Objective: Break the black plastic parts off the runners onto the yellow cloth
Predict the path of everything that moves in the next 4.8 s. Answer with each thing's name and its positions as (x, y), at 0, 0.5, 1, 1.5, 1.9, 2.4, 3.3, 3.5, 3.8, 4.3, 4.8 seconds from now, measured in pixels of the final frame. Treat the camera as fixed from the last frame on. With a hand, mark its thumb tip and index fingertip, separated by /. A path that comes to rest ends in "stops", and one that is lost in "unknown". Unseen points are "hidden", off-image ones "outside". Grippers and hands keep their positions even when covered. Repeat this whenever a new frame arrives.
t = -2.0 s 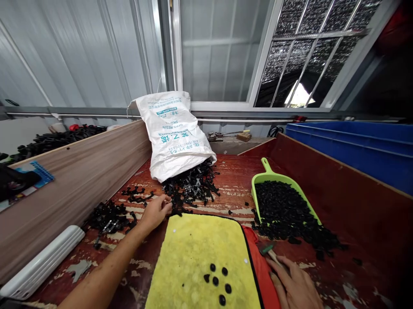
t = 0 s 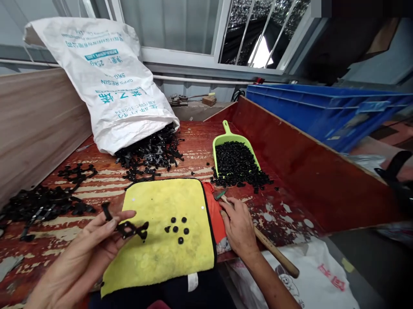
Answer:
wooden-handled hammer: (258, 234) (258, 234) (258, 234) (258, 234) (258, 234) (258, 234) (258, 234) (258, 234) (258, 234) (258, 234) (252, 228)
branched black plastic runner: (128, 228) (142, 256) (131, 259) (120, 262) (142, 252) stops
small irregular black plastic piece: (167, 229) (167, 229) (163, 233) (159, 237) stops
left hand: (125, 220)/(124, 214) (142, 246)/(140, 238) unknown
right hand: (225, 210)/(220, 202) (208, 218)/(201, 216) (163, 240)/(166, 247) (160, 239)/(161, 237) (161, 238)/(160, 237) (160, 239)/(159, 238) (161, 238)/(161, 237) (161, 238)/(161, 237) (161, 238)/(162, 237) (160, 239)/(160, 238) (243, 223)/(249, 223)

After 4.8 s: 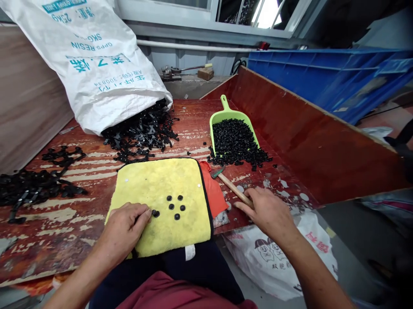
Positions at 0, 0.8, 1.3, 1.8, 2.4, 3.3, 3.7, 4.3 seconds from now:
wooden-handled hammer: (248, 203) (223, 206) (235, 199) (235, 199) (235, 199) (236, 194) (221, 222) (207, 225)
small irregular black plastic piece: (157, 214) (161, 202) stops
round black plastic cap: (171, 207) (171, 207) (171, 207) (160, 213) stops
right hand: (240, 199)/(246, 198) (222, 206)/(211, 194) (174, 205)/(176, 206) (162, 215)/(160, 214) (162, 215)/(160, 214) (233, 192)/(236, 192) (223, 227)/(212, 220) (207, 229)/(193, 206)

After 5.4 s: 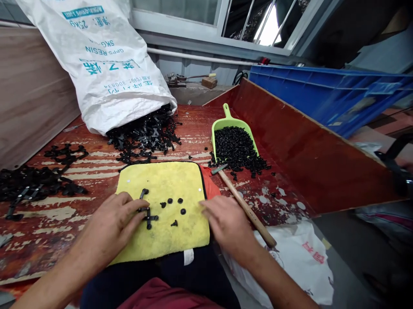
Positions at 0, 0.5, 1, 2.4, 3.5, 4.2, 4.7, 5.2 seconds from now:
wooden-handled hammer: (244, 205) (244, 205) (244, 205) (244, 205) (238, 213) (207, 242) (228, 220) (246, 216)
branched black plastic runner: (146, 211) (141, 208) (143, 220) (156, 220) (153, 220) (153, 222) (156, 220) (155, 211)
round black plastic cap: (174, 223) (169, 222) (166, 222) (166, 221) (166, 221) (167, 220) (167, 220) hidden
left hand: (144, 212)/(147, 206) (148, 215)/(153, 215) (156, 219)/(152, 228) (167, 221)/(161, 228) (161, 219)/(159, 223) (160, 216)/(159, 219) (162, 215)/(162, 219) (164, 211)/(160, 213)
right hand: (209, 210)/(199, 206) (171, 224)/(167, 225) (167, 223)/(166, 223) (170, 224)/(169, 223) (236, 216)/(224, 193) (209, 245)/(194, 221) (224, 221)/(216, 199) (192, 211)/(190, 211)

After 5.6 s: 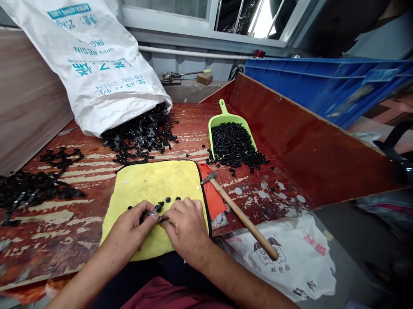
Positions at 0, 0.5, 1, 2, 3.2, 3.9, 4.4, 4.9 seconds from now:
wooden-handled hammer: (239, 215) (239, 215) (234, 203) (209, 240) (202, 239) (214, 220) (231, 193) (230, 191)
branched black plastic runner: (148, 214) (149, 215) (151, 214) (152, 214) (152, 215) (146, 202) (142, 192) (141, 199)
left hand: (159, 213)/(154, 217) (160, 215)/(155, 220) (160, 214)/(157, 220) (159, 215)/(158, 220) (158, 216)/(159, 221) (150, 195)/(151, 194) (147, 201)/(145, 177) (137, 207)/(139, 185)
right hand: (163, 222)/(163, 221) (163, 224)/(164, 221) (233, 210)/(230, 203) (208, 242)/(205, 245) (203, 239)/(188, 218) (214, 222)/(203, 206) (231, 195)/(226, 185) (229, 194)/(226, 185)

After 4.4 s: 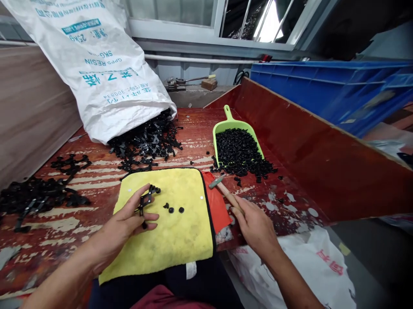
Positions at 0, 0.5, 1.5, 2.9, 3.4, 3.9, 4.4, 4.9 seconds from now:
wooden-handled hammer: (237, 207) (236, 204) (250, 219) stops
branched black plastic runner: (146, 200) (145, 208) (143, 215) (145, 212) (147, 209) (137, 212) (147, 209) (144, 207)
round black plastic cap: (181, 209) (181, 209) (181, 209) (167, 226) stops
left hand: (150, 213)/(149, 186) (140, 220)/(143, 195) unknown
right hand: (237, 207)/(232, 195) (235, 205)/(232, 195) (234, 205)/(232, 197) (171, 229)/(169, 226) stops

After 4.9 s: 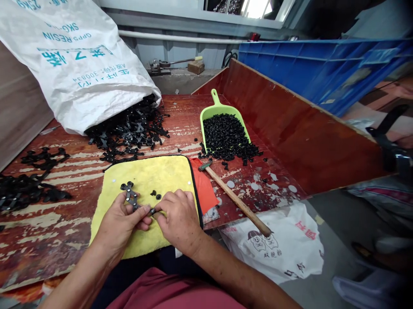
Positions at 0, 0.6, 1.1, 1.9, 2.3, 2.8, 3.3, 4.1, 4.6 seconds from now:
wooden-handled hammer: (234, 197) (229, 195) (199, 225) (192, 226) (188, 233) (198, 220) (228, 192) (237, 201) (237, 201)
branched black plastic runner: (131, 197) (132, 198) (137, 197) (138, 195) (139, 196) (140, 195) (139, 203) (121, 237) (109, 247)
left hand: (155, 206)/(139, 198) (153, 204)/(138, 198) (150, 204)/(139, 197) (148, 202)/(140, 196) (148, 202)/(140, 197) (150, 202)/(142, 197) (131, 206)/(137, 197) (129, 224)/(124, 239) (123, 239)/(118, 254)
right hand: (157, 214)/(156, 213) (228, 194)/(232, 194) (207, 231)/(191, 209) (197, 230)/(184, 209) (196, 231)/(182, 210) (203, 222)/(192, 201) (225, 192)/(220, 183) (150, 221)/(151, 222) (143, 229)/(142, 229)

